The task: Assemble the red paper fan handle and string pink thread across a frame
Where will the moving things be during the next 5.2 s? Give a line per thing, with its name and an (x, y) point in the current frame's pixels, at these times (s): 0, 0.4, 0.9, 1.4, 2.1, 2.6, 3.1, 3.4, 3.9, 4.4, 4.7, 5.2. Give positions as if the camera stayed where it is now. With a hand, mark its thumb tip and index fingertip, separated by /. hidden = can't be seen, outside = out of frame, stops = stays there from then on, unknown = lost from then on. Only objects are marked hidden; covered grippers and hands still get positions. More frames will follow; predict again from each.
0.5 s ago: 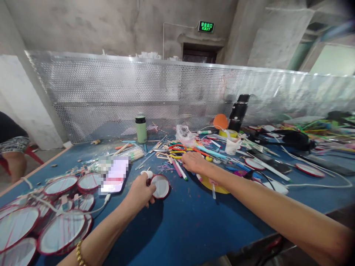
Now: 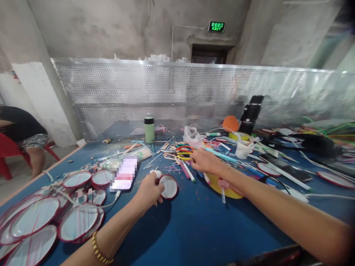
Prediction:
small round red-rimmed fan frame: (168, 187) (167, 190) (167, 198) (167, 205) (167, 205) (167, 205) (167, 205) (167, 205) (167, 204) (173, 194) (174, 196) (174, 191)
pink elastic thread loop: hidden hidden hidden hidden (171, 179) (173, 180) (174, 179) (178, 181) (182, 177) (179, 185) (177, 188) (173, 191)
left hand: (160, 188)/(166, 183) (160, 187)/(164, 185) (160, 189)/(160, 194) (159, 187)/(160, 191) (176, 177)/(172, 186) (169, 178)/(171, 183) (166, 183)/(167, 188) (170, 182)/(170, 185) (156, 195)/(156, 197) (164, 184)/(167, 187) (165, 184)/(169, 186) (168, 182)/(174, 176)
right hand: (189, 164)/(190, 160) (184, 169)/(185, 173) (190, 164)/(193, 162) (188, 170)/(189, 165) (177, 182)/(175, 184) (174, 181)/(173, 186) (179, 177)/(179, 183) (188, 179)/(183, 184) (176, 189)/(169, 169) (174, 196)/(169, 174) (172, 199)/(167, 190) (172, 189)/(169, 192)

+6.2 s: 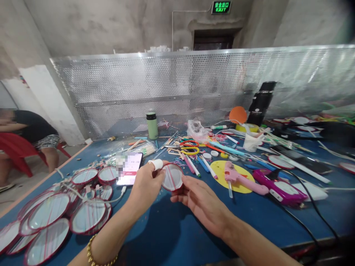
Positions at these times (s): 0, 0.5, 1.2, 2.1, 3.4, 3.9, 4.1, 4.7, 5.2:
small round red-rimmed fan frame: (172, 177) (176, 184) (171, 173) (171, 173) (172, 183) (173, 189) (173, 189) (172, 190) (173, 192)
pink elastic thread loop: (172, 177) (175, 184) (172, 176) (173, 176) (171, 183) (174, 189) (173, 189) (172, 189) hidden
pink elastic thread loop: hidden hidden hidden hidden hidden hidden hidden (182, 160) (174, 173)
left hand: (164, 170)/(168, 165) (169, 176)/(173, 170) (164, 169)/(166, 162) (165, 169)/(164, 162) (164, 176)/(169, 170) (166, 183)/(169, 185) (167, 183)/(168, 185) (167, 180)/(172, 179) (170, 186)/(175, 187)
right hand: (182, 175)/(175, 182) (185, 171)/(175, 174) (178, 184)/(176, 186) (179, 184)/(180, 191) (211, 146)/(209, 151) (179, 160)/(180, 155) (178, 163)/(179, 158) (185, 165)/(182, 166) (177, 172)/(175, 177)

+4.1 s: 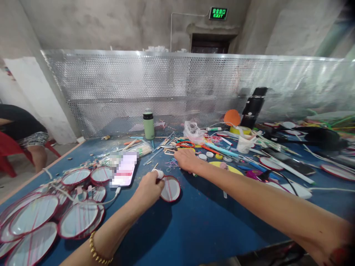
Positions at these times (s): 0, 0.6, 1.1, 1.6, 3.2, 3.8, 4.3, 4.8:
pink elastic thread loop: hidden (179, 161) (170, 174) (173, 176) (182, 167) (175, 173) (173, 177) (173, 187)
left hand: (163, 183)/(165, 186) (163, 181)/(169, 180) (167, 187)/(172, 187) (176, 178)/(171, 184) unknown
right hand: (174, 163)/(175, 158) (182, 166)/(179, 166) (174, 172)/(172, 177) (174, 175)/(171, 179) (191, 164)/(181, 153) (174, 181)/(166, 171) (171, 182)/(166, 166) (173, 190)/(166, 179)

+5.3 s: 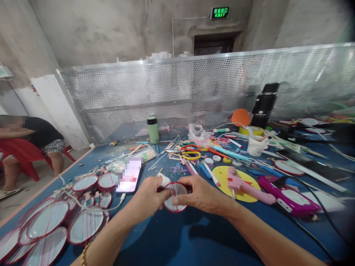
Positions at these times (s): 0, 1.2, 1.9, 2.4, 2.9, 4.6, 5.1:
small round red-rimmed fan frame: (175, 197) (164, 182) (165, 182) (168, 192) (168, 199) (171, 203) (172, 208)
pink elastic thread loop: (176, 197) (163, 181) (165, 182) (168, 192) (167, 199) (172, 204) (173, 208)
left hand: (173, 190)/(167, 200) (163, 175)/(159, 183) (165, 175)/(160, 183) (171, 185)/(163, 193) (168, 191)/(161, 199) (177, 192)/(171, 197) (176, 196)/(171, 201)
right hand: (171, 202)/(178, 198) (171, 188)/(164, 184) (171, 193)/(163, 189) (173, 190)/(168, 187) (177, 192)/(167, 193) unknown

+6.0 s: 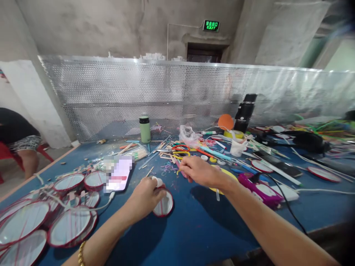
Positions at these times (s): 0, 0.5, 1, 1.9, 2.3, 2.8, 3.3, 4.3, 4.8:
small round red-rimmed fan frame: (163, 202) (162, 201) (162, 201) (162, 201) (162, 202) (162, 186) (168, 189) (169, 190) (168, 187)
yellow elastic thread loop: (179, 171) (167, 183) (167, 183) (175, 185) (177, 178) (177, 175) (172, 181) (173, 181) (170, 179)
left hand: (163, 189)/(163, 191) (165, 184)/(163, 190) (163, 184)/(164, 187) (167, 186)/(166, 189) (163, 227)/(159, 201) (162, 199)/(163, 182) (167, 203)/(171, 179) (168, 204)/(172, 178) (167, 199)/(173, 176)
right hand: (183, 165)/(184, 174) (172, 180)/(170, 183) (172, 186)/(169, 186) (171, 183)/(162, 182) (171, 183)/(169, 177) (171, 180)/(171, 173) (168, 188)/(169, 186) (167, 189)/(168, 188) (168, 180)/(169, 187)

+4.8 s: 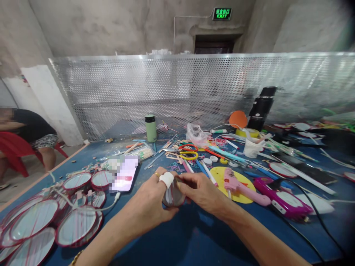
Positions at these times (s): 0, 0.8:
small round red-rimmed fan frame: (174, 191) (161, 174)
yellow elastic thread loop: (176, 183) (166, 181)
left hand: (173, 205)/(180, 180) (163, 181)/(162, 160)

